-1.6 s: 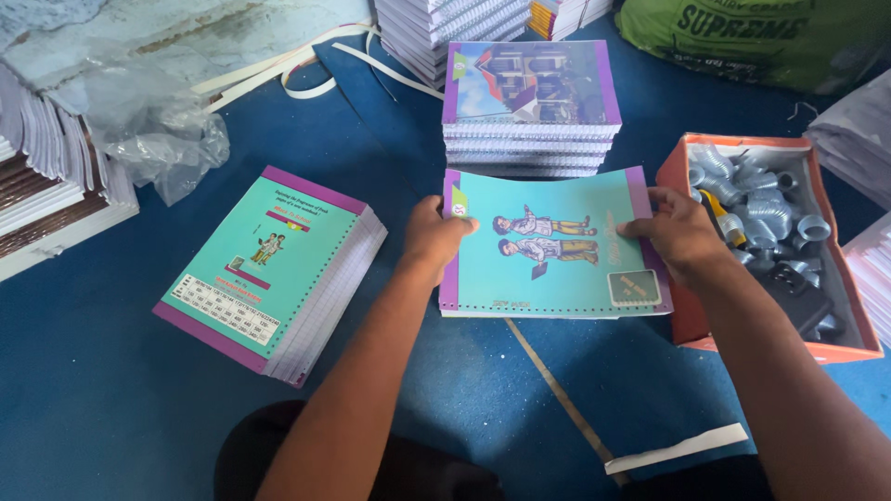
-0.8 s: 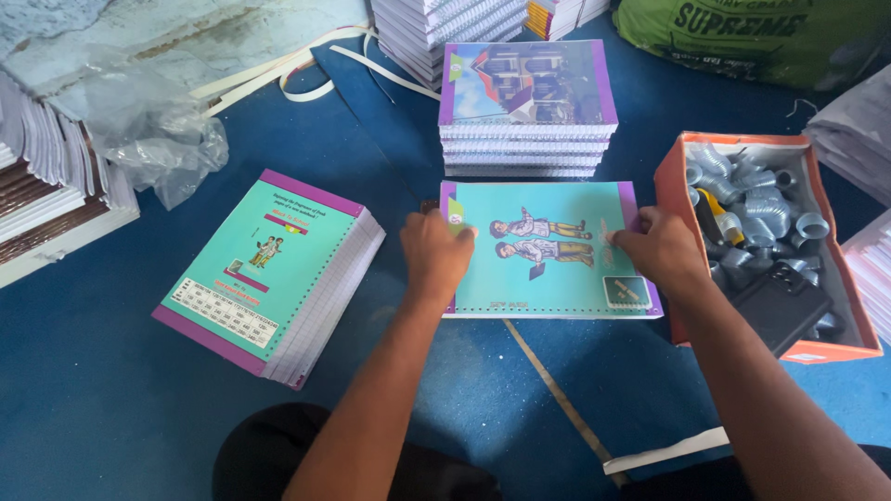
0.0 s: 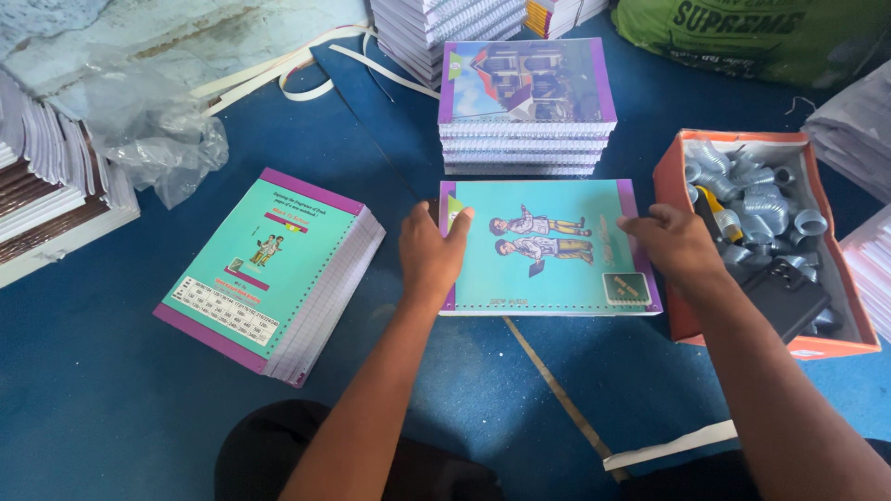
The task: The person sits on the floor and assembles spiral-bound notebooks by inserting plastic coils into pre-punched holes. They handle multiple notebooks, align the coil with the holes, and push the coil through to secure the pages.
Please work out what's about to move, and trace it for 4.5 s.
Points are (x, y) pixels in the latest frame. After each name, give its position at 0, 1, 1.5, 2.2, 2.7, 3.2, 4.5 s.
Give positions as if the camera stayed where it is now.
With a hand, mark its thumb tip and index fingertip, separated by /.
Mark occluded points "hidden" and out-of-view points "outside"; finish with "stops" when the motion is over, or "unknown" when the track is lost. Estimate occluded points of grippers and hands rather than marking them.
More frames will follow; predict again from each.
clear plastic spiral coil: hidden (753, 245) (758, 222) (561, 362) (533, 369) (551, 380) (543, 381)
left hand: (471, 211)/(431, 203) (527, 232)/(518, 206) (541, 255)/(536, 226) (535, 370)/(540, 329) (552, 391)/(546, 352) (552, 397)/(556, 360) (557, 392)/(544, 373)
right hand: (623, 225)/(648, 220) (738, 248)/(757, 235) (775, 216)/(781, 216) (589, 391)/(575, 369) (623, 346)/(601, 323) (575, 379)/(563, 368) (585, 381)/(563, 374)

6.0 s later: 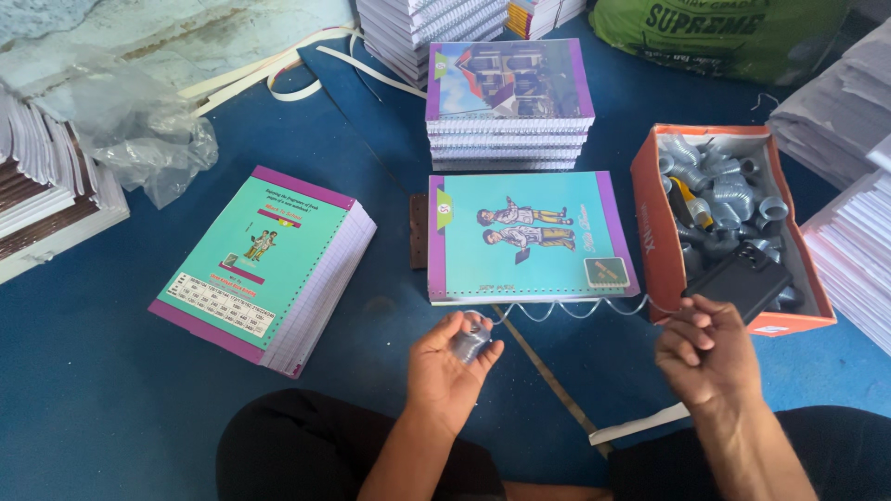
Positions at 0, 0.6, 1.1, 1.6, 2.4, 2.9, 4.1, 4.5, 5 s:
clear plastic spiral coil: (536, 315) (543, 320) (543, 336) (541, 346) (569, 339) (553, 345) (566, 310) (568, 333) (563, 342)
left hand: (455, 313)/(457, 331) (498, 319)/(505, 328) (550, 355)/(543, 345) (545, 361)/(545, 344) (557, 363)/(546, 345) (513, 352)/(519, 350) (484, 309)/(493, 317) (558, 359)/(562, 351) (564, 369)/(557, 354)
right hand: (698, 299)/(696, 304) (648, 295)/(639, 304) (584, 328)/(591, 306) (558, 357)/(554, 326) (633, 319)/(620, 327) (606, 323)/(610, 343) (658, 299)/(649, 310) (614, 318)/(619, 308) (569, 356)/(565, 345)

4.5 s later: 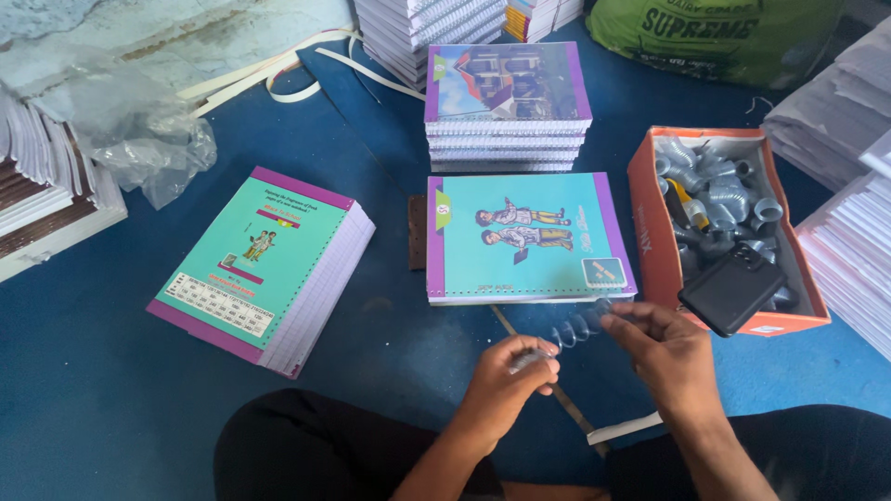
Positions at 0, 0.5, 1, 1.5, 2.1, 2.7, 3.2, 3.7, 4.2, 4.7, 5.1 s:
clear plastic spiral coil: (564, 337) (559, 346) (567, 337) (578, 329) (575, 301) (561, 313) (570, 347) (567, 342) (553, 351) (598, 339) (571, 335)
left hand: (554, 363)/(557, 355) (560, 373)/(552, 357) (549, 350)/(546, 327) (513, 352)/(521, 350) (411, 290)/(409, 313) (461, 303)/(469, 322) (567, 376)/(566, 372) (576, 389)/(571, 367) (565, 363)/(534, 335) (553, 351)/(556, 363) (524, 333)/(538, 344)
right hand: (609, 322)/(614, 311) (564, 360)/(560, 349) (617, 322)/(607, 328) (648, 307)/(643, 320) (707, 300)/(708, 312) (668, 310)/(667, 324) (596, 338)/(593, 325) (568, 359)/(571, 355) (575, 352)/(579, 352) (573, 358)/(585, 350) (601, 336)/(609, 334)

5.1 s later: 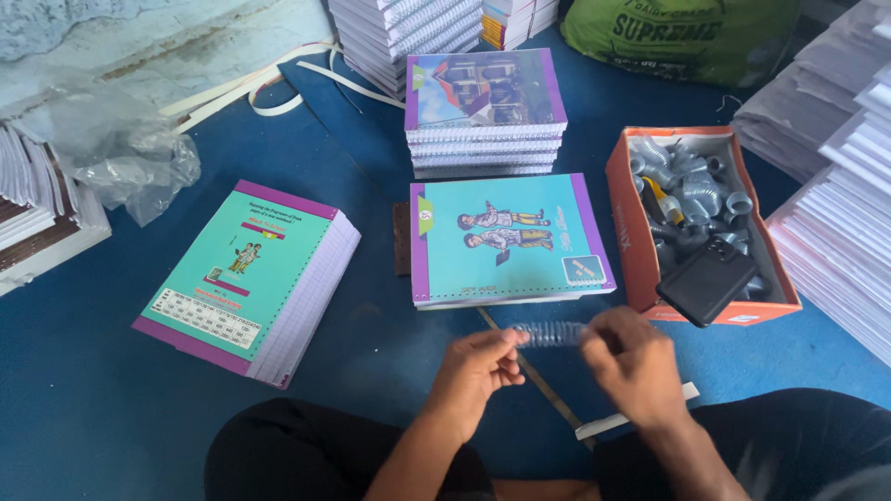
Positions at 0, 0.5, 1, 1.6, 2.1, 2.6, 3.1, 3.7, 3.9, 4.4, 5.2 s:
clear plastic spiral coil: (555, 334) (580, 313) (548, 300) (532, 308) (523, 310) (535, 308) (551, 317) (514, 335) (505, 352) (522, 352) (554, 347)
left hand: (510, 334)/(524, 344) (445, 304)/(457, 313) (283, 286)/(294, 294) (190, 320)/(190, 318) (116, 344)/(121, 330) (152, 322)/(161, 318) (400, 325)/(406, 328) (394, 322)/(400, 313) (496, 374)/(488, 335) (518, 374)/(505, 342) (513, 371)/(508, 343)
right hand: (585, 333)/(592, 331) (658, 308)/(638, 312) (700, 296)/(708, 311) (730, 297)/(734, 308) (761, 305)/(762, 307) (741, 298)/(746, 309) (640, 315)/(637, 331) (554, 348)/(552, 362) (539, 362)/(539, 371) (560, 340)/(583, 321) (578, 329)/(587, 313)

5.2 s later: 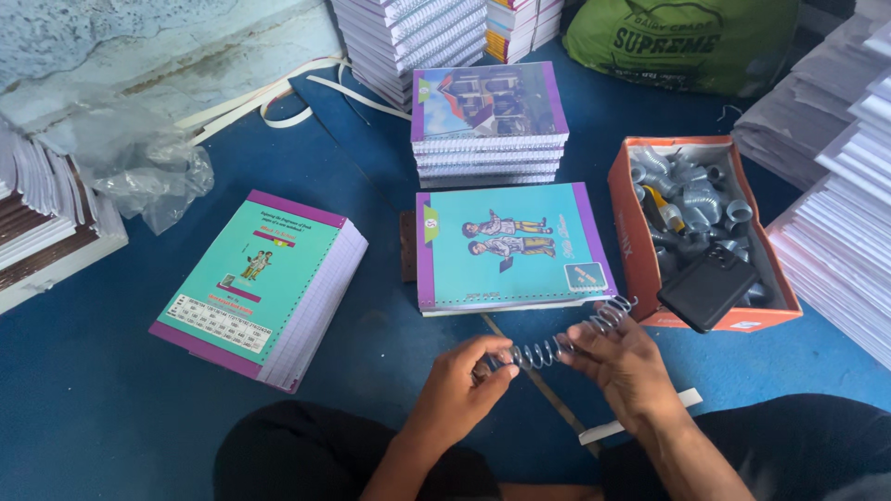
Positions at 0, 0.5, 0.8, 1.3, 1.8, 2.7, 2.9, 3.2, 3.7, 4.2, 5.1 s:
clear plastic spiral coil: (554, 348) (555, 348) (542, 351) (528, 350) (419, 322) (393, 332) (392, 329) (389, 322) (390, 325) (391, 325) (395, 352)
left hand: (513, 372)/(508, 344) (473, 353)/(492, 340) (480, 364)/(489, 338) (509, 375)/(505, 333) (409, 322)/(419, 317) (376, 325)/(392, 332) (390, 315)/(404, 326) (417, 320)/(414, 305) (420, 329)/(414, 309) (420, 324)/(418, 313) (420, 299)/(430, 314)
right hand: (577, 331)/(586, 315) (583, 329)/(600, 302) (563, 339)/(582, 337) (507, 339)/(519, 355) (473, 341)/(478, 329) (435, 322)/(427, 321) (433, 324)/(425, 323) (431, 326)/(426, 319) (430, 324)/(421, 325) (433, 321)/(425, 326) (436, 313)/(428, 318)

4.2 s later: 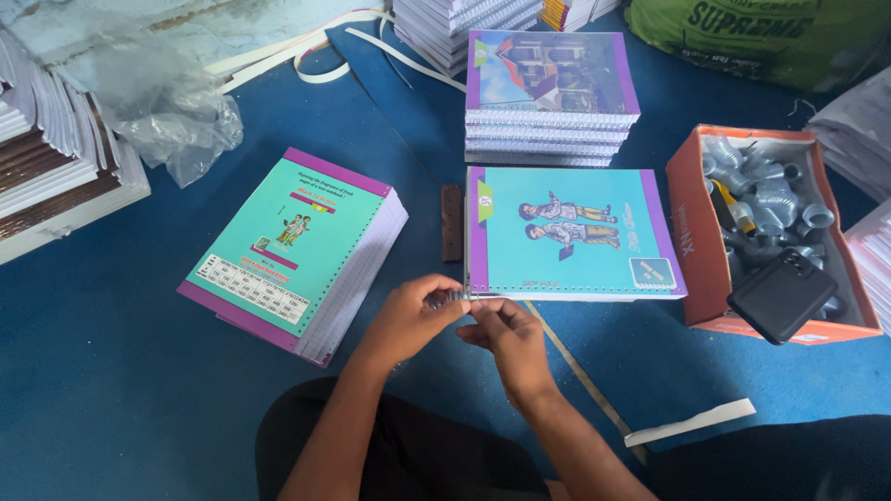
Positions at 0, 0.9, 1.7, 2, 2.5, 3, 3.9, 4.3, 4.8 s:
clear plastic spiral coil: (433, 305) (435, 333) (433, 334) (434, 331) (428, 327) (446, 300) (454, 295) (459, 295) (451, 294)
left hand: (466, 307)/(461, 294) (465, 280)/(472, 296) (468, 277)/(467, 305) (468, 278)/(470, 302) (466, 302)/(458, 272) (456, 278)/(455, 274) (455, 283)/(452, 288) (463, 290)/(459, 300) (467, 307)/(463, 291)
right hand: (478, 304)/(468, 308) (482, 296)/(471, 300) (478, 286)/(469, 307) (481, 287)/(485, 299) (483, 277)/(466, 310) (467, 298)/(475, 285) (474, 299)/(468, 302) (489, 294)/(473, 300) (488, 290)/(468, 296)

